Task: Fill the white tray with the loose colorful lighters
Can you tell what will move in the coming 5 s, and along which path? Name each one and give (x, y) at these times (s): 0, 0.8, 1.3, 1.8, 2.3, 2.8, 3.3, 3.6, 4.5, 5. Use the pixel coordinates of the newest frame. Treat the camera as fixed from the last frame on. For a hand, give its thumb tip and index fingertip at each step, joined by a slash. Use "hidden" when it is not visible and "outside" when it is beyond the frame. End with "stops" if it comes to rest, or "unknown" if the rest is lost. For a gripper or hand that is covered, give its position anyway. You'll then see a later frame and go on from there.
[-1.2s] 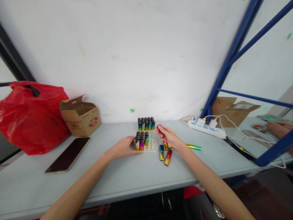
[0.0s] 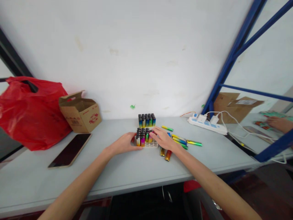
green and gold lighter: (168, 128) (168, 128) (167, 126) (166, 123) (159, 124) (160, 128) (155, 133) (150, 140) (148, 141) (148, 141)
silver and gold lighter: (179, 137) (179, 137) (179, 137) (179, 137) (179, 137) (179, 137) (179, 137) (179, 137) (179, 137) (171, 126)
right hand: (150, 133)/(154, 138) (147, 139)/(153, 142) (157, 127)/(158, 132) (166, 124)/(167, 123) (157, 125)/(156, 127) (155, 126)/(160, 134) (152, 130)/(158, 136) (148, 140)/(154, 142) (187, 139)/(185, 137) (171, 124)/(173, 123)

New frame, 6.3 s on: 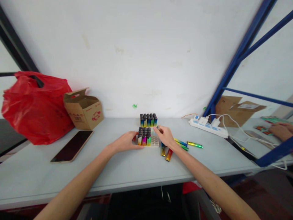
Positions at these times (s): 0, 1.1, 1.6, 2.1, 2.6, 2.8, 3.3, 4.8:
silver and gold lighter: (160, 130) (153, 132) (153, 133) (153, 133) (153, 133) (153, 133) (153, 133) hidden
blue and gold lighter: hidden hidden hidden (168, 137) (168, 136) (168, 136) (167, 129) (154, 134)
right hand: (154, 128)/(160, 134) (152, 132)/(156, 135) (155, 133)/(156, 134) (163, 134)/(165, 132) (164, 133)/(164, 132) (163, 133)/(163, 134) (165, 123)/(165, 123) (153, 133)/(155, 136)

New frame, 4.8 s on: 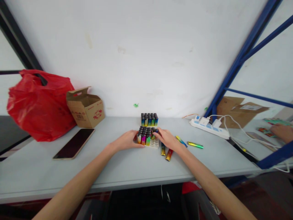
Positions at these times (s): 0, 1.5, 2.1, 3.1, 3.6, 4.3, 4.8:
red and gold lighter: hidden (166, 128) (166, 130) (153, 136) stops
red and gold lighter: (169, 155) (169, 155) (169, 155) (169, 155) (170, 154) (171, 121) (169, 128)
right hand: (153, 133)/(156, 135) (163, 125)/(163, 129) (160, 128)/(165, 134) (151, 137)/(157, 141) (168, 147)/(170, 148) (167, 118)/(167, 119) (163, 124)/(169, 132)

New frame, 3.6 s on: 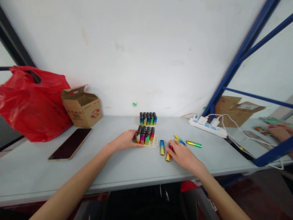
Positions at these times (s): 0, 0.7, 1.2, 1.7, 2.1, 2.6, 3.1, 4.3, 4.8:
red and gold lighter: (169, 153) (170, 121) (168, 127) (164, 129) (153, 137) stops
blue and gold lighter: (180, 141) (180, 141) (180, 141) (180, 141) (180, 141) (180, 141) (181, 141) hidden (167, 125)
right hand: (167, 146)/(169, 147) (166, 117)/(166, 119) (162, 123)/(168, 131) (159, 127)/(161, 133) (153, 134)/(158, 140) (150, 139)/(155, 140) (180, 139)/(182, 139) unknown

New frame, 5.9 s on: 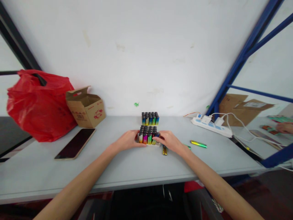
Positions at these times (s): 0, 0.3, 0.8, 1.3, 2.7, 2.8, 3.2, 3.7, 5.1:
green and gold lighter: (199, 144) (199, 144) (199, 144) (198, 141) (164, 127) (163, 127) (159, 129) (157, 132) (157, 132)
blue and gold lighter: (164, 149) (164, 149) (164, 149) (164, 149) (164, 149) (164, 149) (164, 149) (164, 149) (166, 134)
right hand: (153, 138)/(160, 142) (152, 138)/(159, 142) (167, 136)/(169, 139) (198, 142)/(199, 141) (159, 125)/(162, 132) unknown

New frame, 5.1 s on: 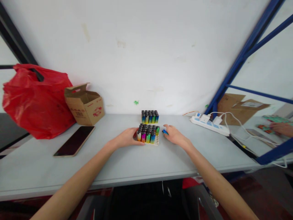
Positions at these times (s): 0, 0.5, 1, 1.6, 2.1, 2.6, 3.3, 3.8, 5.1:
blue and gold lighter: (165, 132) (168, 119) (168, 125) (161, 131) (158, 131) stops
green and gold lighter: (184, 143) (184, 143) (184, 143) hidden hidden (182, 140) (170, 121) (169, 126) (160, 133)
right hand: (165, 133)/(163, 128) (164, 116)/(164, 122) (162, 121)/(166, 130) (158, 128)/(163, 134) (158, 133)/(162, 136) (177, 141)/(176, 140) (166, 117)/(165, 121) (162, 123)/(168, 131) (158, 133)/(163, 137)

